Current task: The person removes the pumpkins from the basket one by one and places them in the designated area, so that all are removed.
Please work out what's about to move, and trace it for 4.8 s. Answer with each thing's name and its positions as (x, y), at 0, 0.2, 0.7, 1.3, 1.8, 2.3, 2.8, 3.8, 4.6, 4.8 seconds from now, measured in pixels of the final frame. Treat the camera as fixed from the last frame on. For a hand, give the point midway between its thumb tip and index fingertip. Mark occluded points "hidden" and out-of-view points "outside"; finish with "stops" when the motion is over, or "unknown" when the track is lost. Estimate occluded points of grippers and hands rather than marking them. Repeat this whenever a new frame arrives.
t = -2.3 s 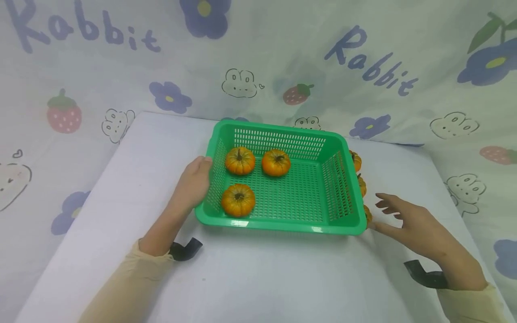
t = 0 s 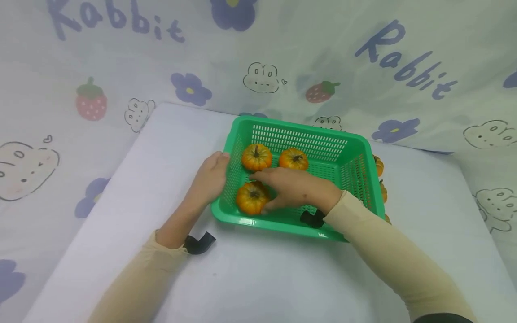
small orange pumpkin: (252, 198) (252, 198) (253, 197) (252, 196) (252, 196) (252, 195) (253, 195) (259, 189) (312, 177) (330, 173)
right hand: (251, 196) (253, 196) (252, 196) (253, 196) (253, 195) (254, 194) (255, 194) (261, 188) (316, 178) (335, 174)

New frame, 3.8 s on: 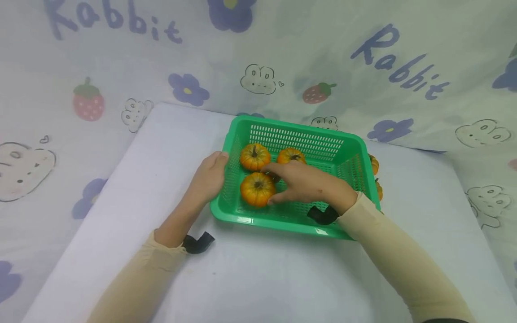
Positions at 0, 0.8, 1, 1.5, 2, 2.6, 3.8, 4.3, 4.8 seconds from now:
small orange pumpkin: (258, 189) (310, 179) (328, 176) (371, 163) (393, 159) (398, 165) (390, 174) stops
right hand: (260, 188) (313, 179) (331, 174) (375, 164) (397, 159) (403, 167) (396, 175) stops

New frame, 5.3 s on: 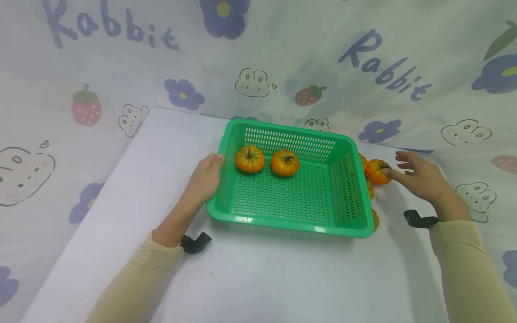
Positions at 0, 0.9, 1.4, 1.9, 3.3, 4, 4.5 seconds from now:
right hand: (389, 162) (335, 145) (306, 149) (288, 155) (278, 163) stops

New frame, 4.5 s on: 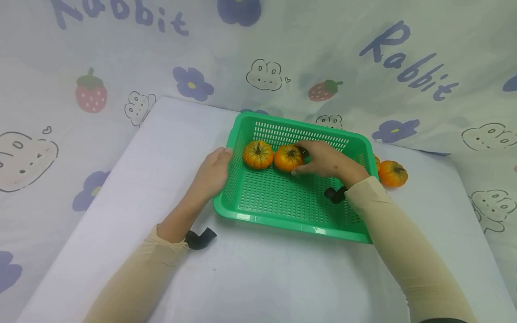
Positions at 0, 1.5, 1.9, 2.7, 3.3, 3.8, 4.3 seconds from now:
small orange pumpkin: (288, 159) (290, 155) (303, 154) (381, 174) (415, 188) (414, 197) (407, 201)
right hand: (289, 159) (291, 156) (305, 155) (384, 178) (418, 192) (417, 201) (410, 204)

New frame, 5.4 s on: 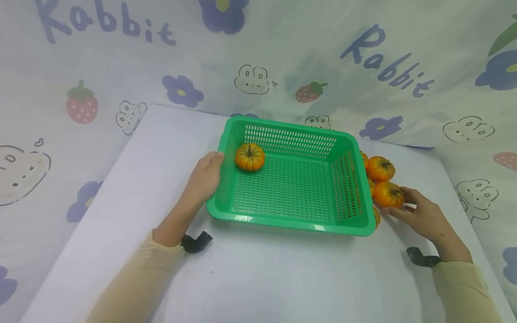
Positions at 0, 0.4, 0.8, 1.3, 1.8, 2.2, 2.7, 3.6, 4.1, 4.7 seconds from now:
right hand: (391, 198) (395, 197) (397, 178) (344, 146) (282, 142) (254, 151) (246, 158) stops

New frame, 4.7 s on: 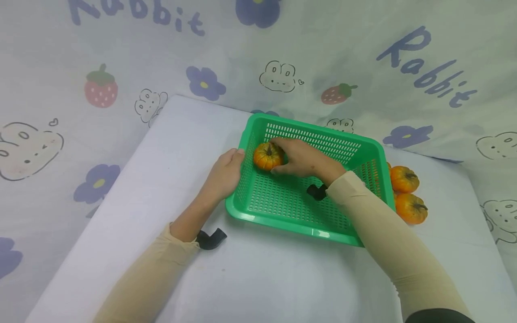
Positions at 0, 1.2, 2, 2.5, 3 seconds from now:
small orange pumpkin: (268, 157) (323, 160) (436, 215) (435, 230) (424, 235)
right hand: (266, 156) (324, 161) (436, 220) (437, 236) (426, 240)

